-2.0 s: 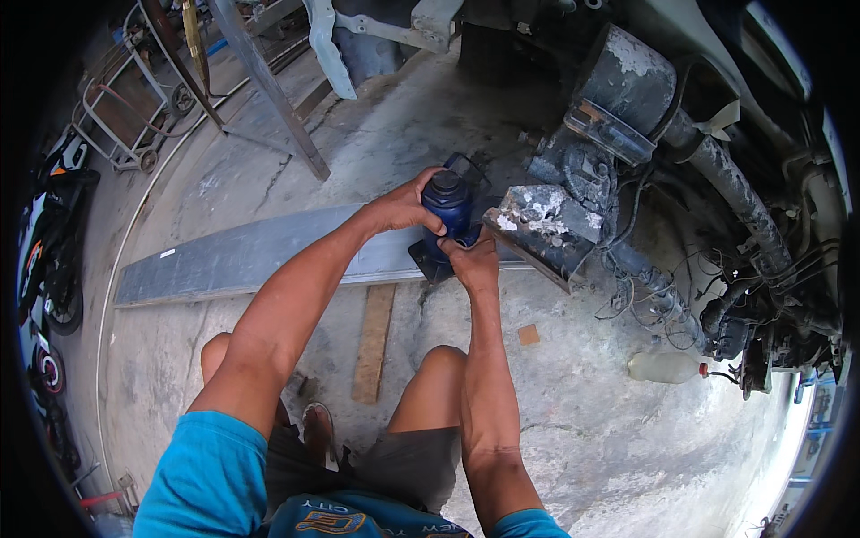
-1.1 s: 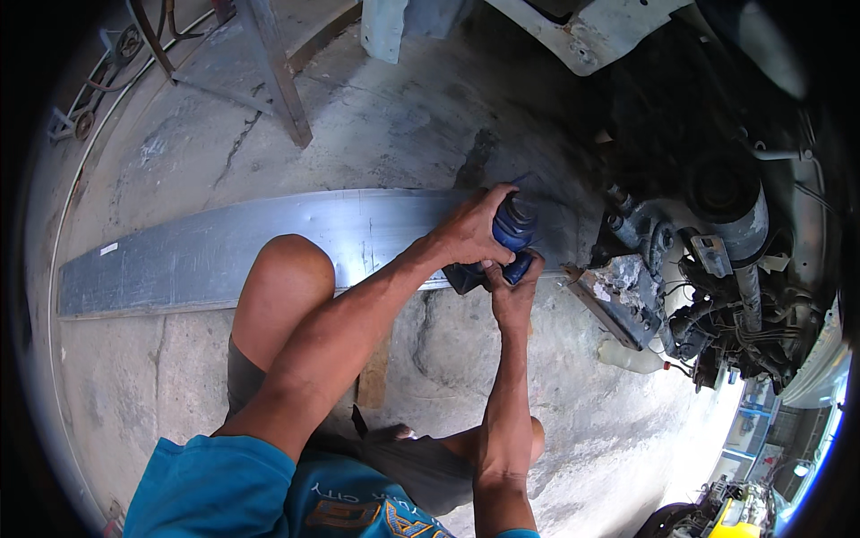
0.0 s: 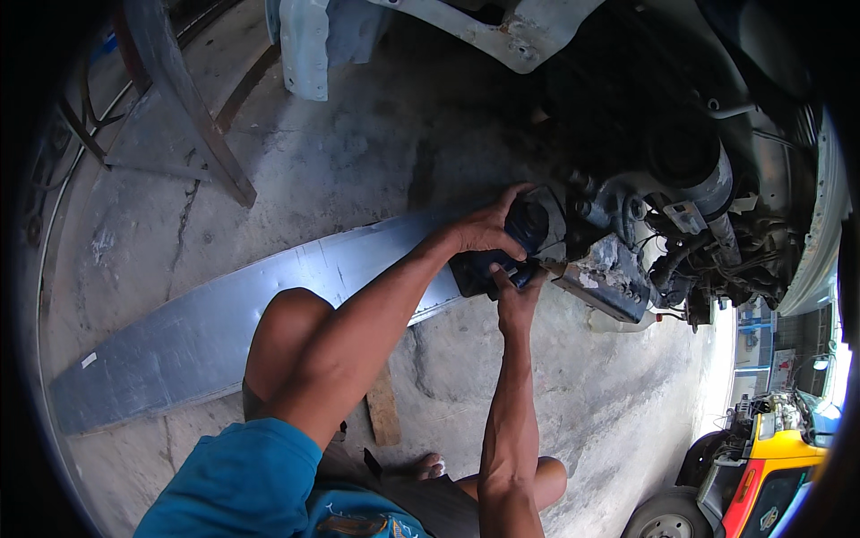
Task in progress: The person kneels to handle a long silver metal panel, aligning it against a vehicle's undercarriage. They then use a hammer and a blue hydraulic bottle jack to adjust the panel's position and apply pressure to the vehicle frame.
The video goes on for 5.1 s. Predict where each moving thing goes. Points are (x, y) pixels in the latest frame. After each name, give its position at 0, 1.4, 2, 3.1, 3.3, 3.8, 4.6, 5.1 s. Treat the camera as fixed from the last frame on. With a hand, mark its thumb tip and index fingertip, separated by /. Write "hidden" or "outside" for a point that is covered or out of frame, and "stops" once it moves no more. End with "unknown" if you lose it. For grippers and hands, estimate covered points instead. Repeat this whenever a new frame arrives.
blue hydraulic bottle jack: (508, 242) (496, 237) (497, 238) (520, 226) (526, 226) (533, 229) (526, 231) (527, 224)
left hand: (522, 250)/(527, 184) (523, 181)/(527, 184) (516, 254)/(510, 190) (539, 238)/(539, 186) (545, 237)/(545, 187) stops
right hand: (495, 266)/(532, 249) (491, 258)/(517, 250) (485, 261)/(523, 244) (432, 293)/(474, 295) (434, 291)/(476, 293) (445, 294)/(449, 289) (481, 292)/(514, 301) (539, 240)/(558, 228)

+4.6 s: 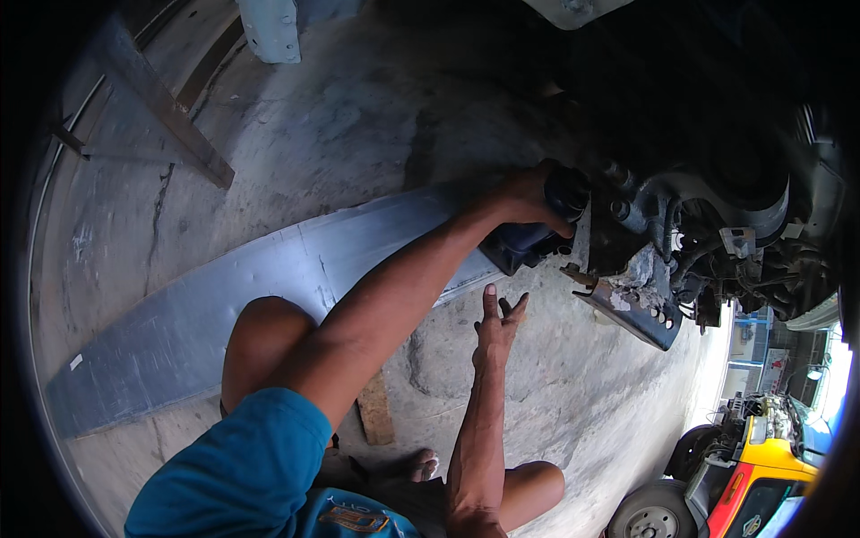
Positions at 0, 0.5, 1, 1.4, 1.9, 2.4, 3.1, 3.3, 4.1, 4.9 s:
blue hydraulic bottle jack: (540, 221) (542, 213) (544, 219) (555, 231) (549, 215) (552, 201) (562, 208) (567, 209) (555, 200) (557, 212)
left hand: (563, 234)/(558, 177) (563, 227)/(557, 173) (568, 231)/(559, 174) (571, 247)/(569, 188) (560, 240)/(557, 176) (551, 219)/(551, 153) (554, 223)/(563, 169) (559, 222)/(569, 166) (549, 222)/(553, 157) (550, 236)/(558, 164)
right hand: (485, 286)/(520, 294) (554, 232)/(574, 217) (583, 232)/(561, 221) (573, 251)/(566, 237) (572, 229)/(564, 217) (571, 211)/(558, 200) (582, 215)/(569, 199) (586, 218)/(578, 202) (570, 214)/(571, 199) (580, 227)/(575, 218)

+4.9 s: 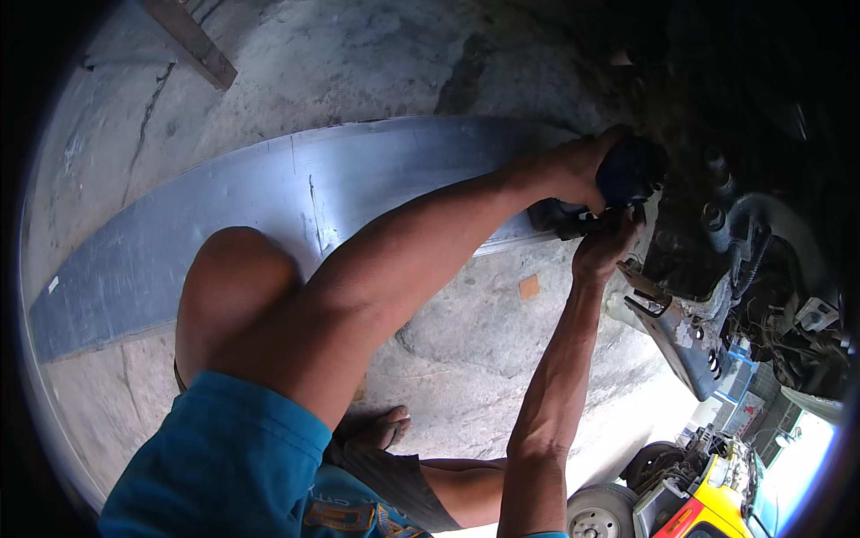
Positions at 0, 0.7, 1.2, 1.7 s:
left hand: (599, 212)/(629, 134) (604, 213)/(630, 132) (611, 211)/(621, 136) (626, 212)/(637, 137)

